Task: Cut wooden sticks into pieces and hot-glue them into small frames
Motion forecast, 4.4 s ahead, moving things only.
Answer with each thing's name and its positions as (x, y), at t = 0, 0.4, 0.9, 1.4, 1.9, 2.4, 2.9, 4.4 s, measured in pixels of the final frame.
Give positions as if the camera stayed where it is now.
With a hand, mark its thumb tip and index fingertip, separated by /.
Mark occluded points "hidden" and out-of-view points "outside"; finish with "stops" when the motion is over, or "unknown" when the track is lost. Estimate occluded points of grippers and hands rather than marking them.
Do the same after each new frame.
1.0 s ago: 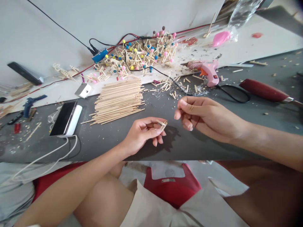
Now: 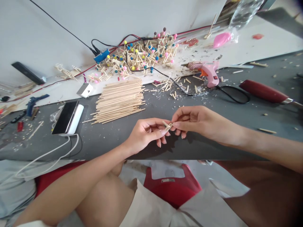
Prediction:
small wooden stick frame: (168, 127) (170, 127) (171, 128) (172, 131) (173, 135) (173, 136) (174, 136) (171, 136)
left hand: (169, 131)/(172, 125) (172, 133)/(174, 126) (173, 133)/(175, 126) (174, 136)/(176, 129) (172, 139)/(177, 135) (171, 141)/(177, 139) (171, 141)/(176, 138) (171, 134)/(169, 134)
right hand: (173, 127)/(174, 126) (175, 131)/(177, 127) (177, 132)/(179, 127) (177, 134)/(179, 131) (178, 138)/(180, 136) (178, 138)/(180, 136) (179, 137)/(179, 137) (172, 138)/(173, 136)

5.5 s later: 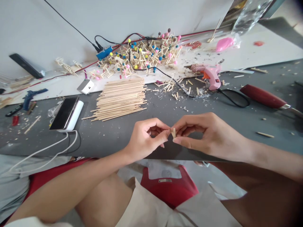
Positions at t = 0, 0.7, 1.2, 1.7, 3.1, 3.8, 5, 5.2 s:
small wooden stick frame: (173, 132) (175, 135) (176, 137) (176, 138) (177, 139) (175, 133) (170, 130) (168, 134)
left hand: (176, 134)/(171, 133) (175, 137)/(172, 135) (177, 139)/(172, 137) (180, 141)/(173, 138) (178, 141)/(174, 139) (176, 134)/(172, 136) (171, 131)/(168, 132) (169, 131)/(169, 128)
right hand: (175, 146)/(173, 137) (176, 139)/(177, 139) (178, 140)/(180, 140) (180, 140)/(180, 141) (182, 142)/(182, 143) (177, 139)/(179, 138) (175, 135)/(176, 135) (174, 134)/(176, 135)

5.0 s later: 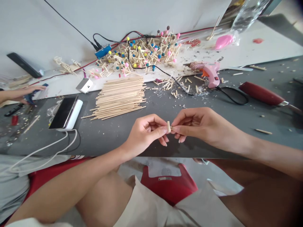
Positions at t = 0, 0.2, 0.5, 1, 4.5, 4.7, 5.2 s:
small wooden stick frame: (169, 127) (167, 131) (168, 131) (168, 128) (159, 135) stops
pink hot glue gun: (209, 71) (209, 71) (209, 71) (209, 71) hidden (191, 128) (191, 127)
left hand: (170, 129)/(167, 129) (168, 128)/(168, 126) (170, 129)/(167, 124) (169, 139)/(175, 118) (153, 136)/(153, 138) stops
right hand: (173, 132)/(175, 132) (172, 131)/(175, 132) (172, 132)/(167, 126) (174, 131)/(164, 120) unknown

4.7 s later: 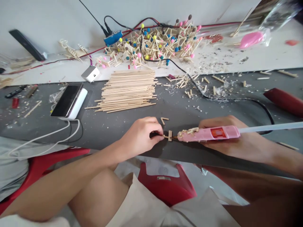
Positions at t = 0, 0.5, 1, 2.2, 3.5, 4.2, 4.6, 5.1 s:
small wooden stick frame: (169, 136) (169, 136) (169, 136) (169, 136) (171, 137) (177, 138) stops
pink hot glue gun: (211, 134) (210, 132) (210, 132) (210, 131) (233, 115) (235, 78) (235, 63) (229, 66)
left hand: (161, 136)/(161, 138) (161, 136)/(161, 138) (161, 136)/(161, 138) (162, 136)/(162, 138) (163, 137)/(164, 138) (166, 118)/(170, 120) (165, 118)/(163, 120) (169, 109)/(173, 111)
right hand: (199, 141)/(211, 142) (200, 141)/(213, 140) (200, 140)/(214, 141) (200, 140)/(216, 140) (210, 128)/(203, 121) unknown

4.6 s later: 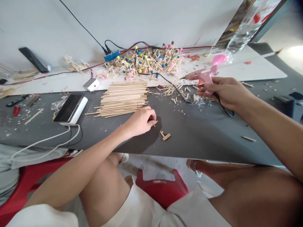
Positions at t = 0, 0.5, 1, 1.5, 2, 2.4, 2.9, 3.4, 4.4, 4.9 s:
pink hot glue gun: (205, 78) (201, 80) (197, 84) stops
short wooden stick piece: (156, 122) (158, 117) (160, 122) (151, 136) (152, 136) (153, 135) (150, 131) (152, 129) (158, 134) (160, 137)
left hand: (155, 121)/(154, 122) (157, 113)/(161, 114) (161, 116)/(162, 120) (152, 130)/(150, 135) (156, 133)/(151, 138) (157, 132)/(152, 138) (153, 126)/(150, 131) (154, 131)/(152, 132) (156, 135)/(158, 137) (157, 137)/(159, 139)
right hand: (204, 88)/(201, 85) (203, 83)/(206, 79) (178, 131)/(171, 129) (179, 137)/(171, 138) (175, 137)/(166, 136) (175, 137)/(167, 138) (171, 141)/(166, 130) (171, 138)/(172, 139) (172, 143)/(168, 137) (171, 142)/(169, 139)

